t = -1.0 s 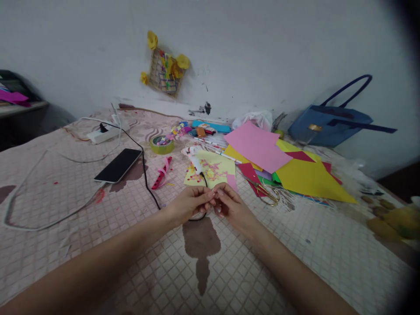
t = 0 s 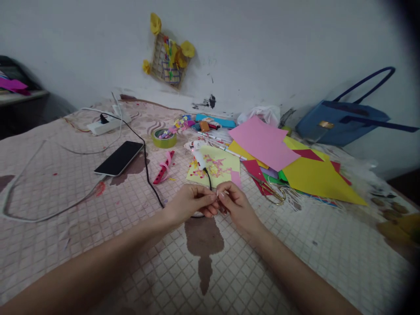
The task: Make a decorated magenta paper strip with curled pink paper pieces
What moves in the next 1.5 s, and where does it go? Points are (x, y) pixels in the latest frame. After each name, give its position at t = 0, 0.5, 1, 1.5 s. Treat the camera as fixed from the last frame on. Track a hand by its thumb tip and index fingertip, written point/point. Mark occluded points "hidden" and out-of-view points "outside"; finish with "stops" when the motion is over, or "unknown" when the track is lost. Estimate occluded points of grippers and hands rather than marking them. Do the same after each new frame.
left hand: (220, 198)/(219, 204) (220, 198)/(219, 201) (215, 194)/(213, 199) (205, 191)/(204, 184)
right hand: (220, 193)/(219, 196) (221, 191)/(221, 195) (232, 183)/(230, 189) (246, 198)/(233, 188)

